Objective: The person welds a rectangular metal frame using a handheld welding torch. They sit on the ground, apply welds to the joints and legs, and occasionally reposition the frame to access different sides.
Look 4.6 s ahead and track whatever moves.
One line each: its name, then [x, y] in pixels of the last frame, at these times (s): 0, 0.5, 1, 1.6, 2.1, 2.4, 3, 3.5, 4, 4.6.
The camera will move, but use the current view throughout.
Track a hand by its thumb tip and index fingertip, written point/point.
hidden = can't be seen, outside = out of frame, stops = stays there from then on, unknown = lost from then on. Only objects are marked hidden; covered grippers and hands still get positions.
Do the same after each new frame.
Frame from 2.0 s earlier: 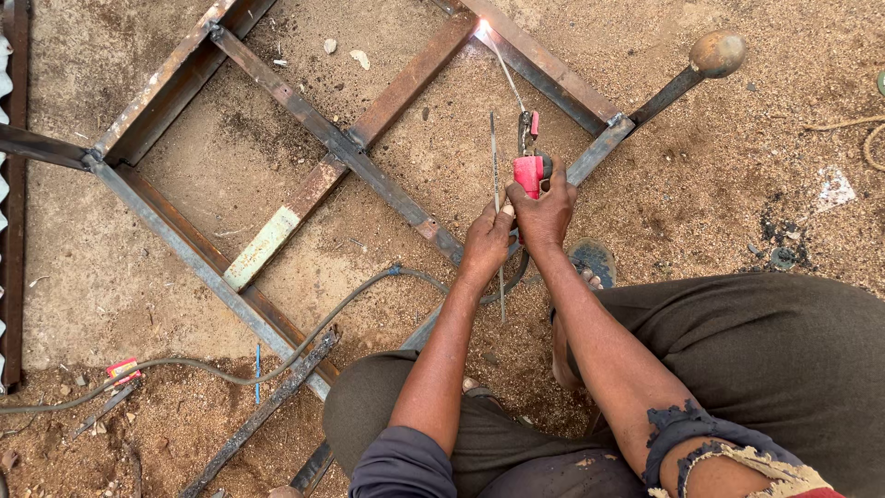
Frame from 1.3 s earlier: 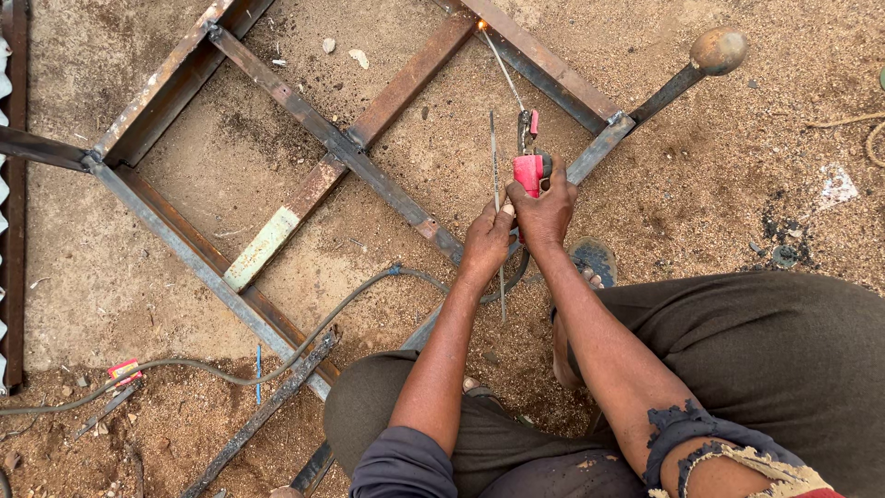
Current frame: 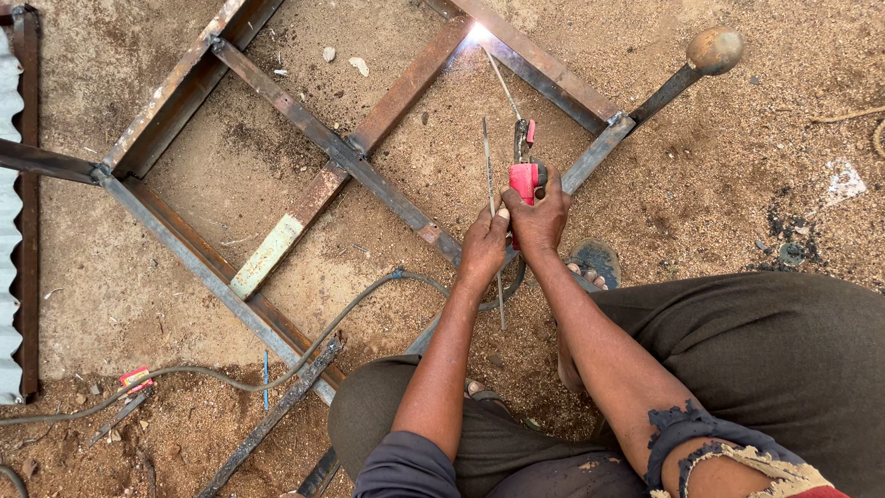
red welding electrode holder: [524, 178] [525, 175] [527, 175] [529, 174] [529, 165] [540, 164] [535, 168] [530, 173] stops
spare welding rod: [494, 221] [494, 222] [496, 223] [498, 220] [505, 212] [514, 216] [511, 218] [506, 219] [496, 223] [498, 221]
left hand: [504, 210]/[498, 195] [506, 210]/[501, 196] [507, 214]/[504, 199] [510, 211]/[505, 196] [515, 197]/[515, 192] [526, 200]/[523, 192] [521, 203]/[519, 196] [513, 208]/[515, 203] [505, 210]/[506, 198] [509, 210]/[505, 194]
right hand: [505, 193]/[554, 164] [507, 191]/[557, 164] [510, 191]/[560, 163] [510, 187]/[557, 160] [518, 185]/[535, 162] [530, 184]/[543, 167] [523, 185]/[543, 165] [515, 185]/[539, 167] [507, 183]/[543, 164] [509, 180]/[553, 159]

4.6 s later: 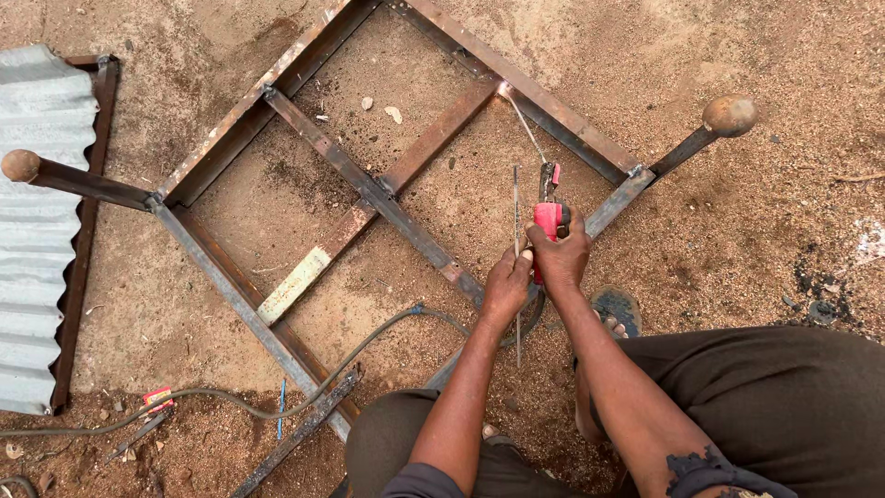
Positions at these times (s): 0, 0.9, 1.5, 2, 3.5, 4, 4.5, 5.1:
red welding electrode holder: [548, 217] [546, 215] [546, 213] [546, 216] hidden hidden [382, 318] [368, 328]
spare welding rod: [517, 264] [517, 263] [517, 263] [515, 264] hidden [434, 349] [411, 348] [384, 348]

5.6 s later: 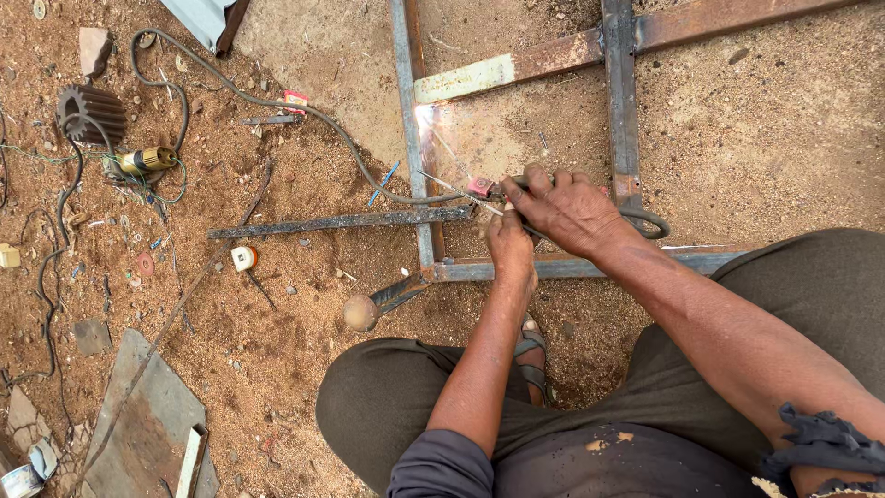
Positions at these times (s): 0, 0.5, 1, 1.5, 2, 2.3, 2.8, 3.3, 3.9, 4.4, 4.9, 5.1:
left hand: [505, 203]/[525, 204] [508, 202]/[524, 204] [508, 205]/[522, 199] [508, 205]/[520, 197] [510, 203]/[523, 199] [509, 201]/[520, 195] [508, 202]/[518, 195] [508, 200]/[519, 192] [511, 209]/[515, 196] [508, 205]/[518, 199] [506, 205]/[512, 196] [505, 204]/[506, 194]
right hand: [536, 206]/[506, 182] [536, 205]/[510, 177] [537, 204]/[507, 178] [537, 201]/[506, 176] [538, 201]/[509, 174] [537, 200]/[507, 174] [535, 202]/[510, 172] [535, 199]/[510, 172] [534, 209]/[518, 175] [523, 205]/[511, 172] stops

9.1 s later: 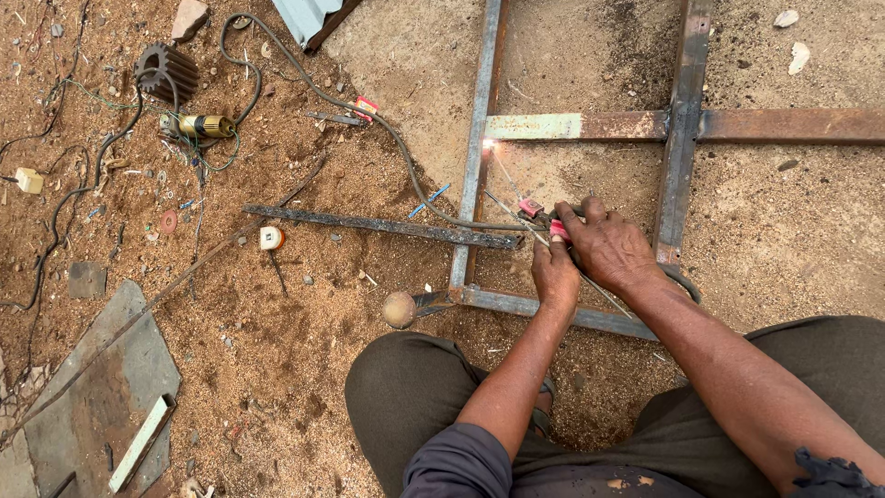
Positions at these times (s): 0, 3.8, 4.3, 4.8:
spare welding rod: [559, 255] [383, 203] [448, 193] [459, 190]
left hand: [555, 238]/[559, 236] [349, 203]/[348, 184] [391, 188]/[377, 171] [411, 180]/[406, 153]

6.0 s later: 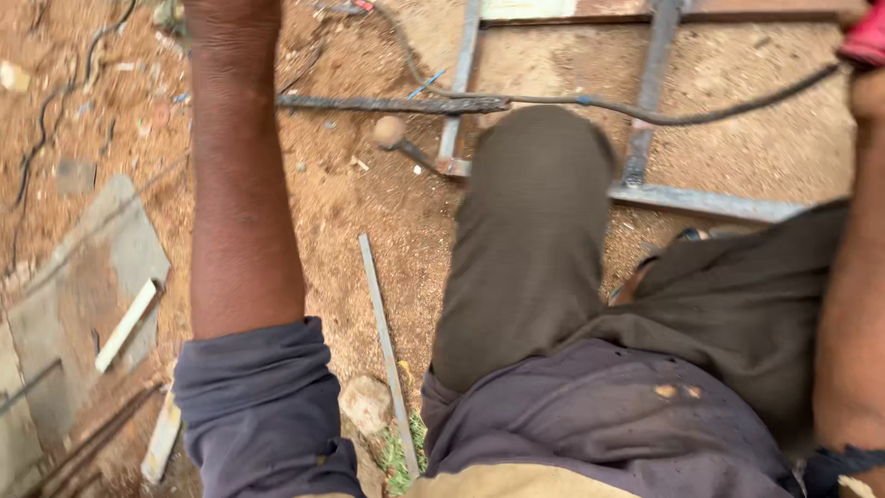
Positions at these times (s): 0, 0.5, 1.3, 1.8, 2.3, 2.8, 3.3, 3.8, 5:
red welding electrode holder: hidden hidden outside outside outside outside [863, 213] [759, 307] [775, 310]
spare welding rod: hidden [360, 71] [381, 182] [353, 111] [534, 74] outside outside [745, 223] [743, 276]
left hand: outside [363, 88]/[368, 85] [362, 116]/[371, 115] [354, 101]/[363, 112] outside outside outside [767, 223]/[760, 245] [773, 276]/[775, 290]

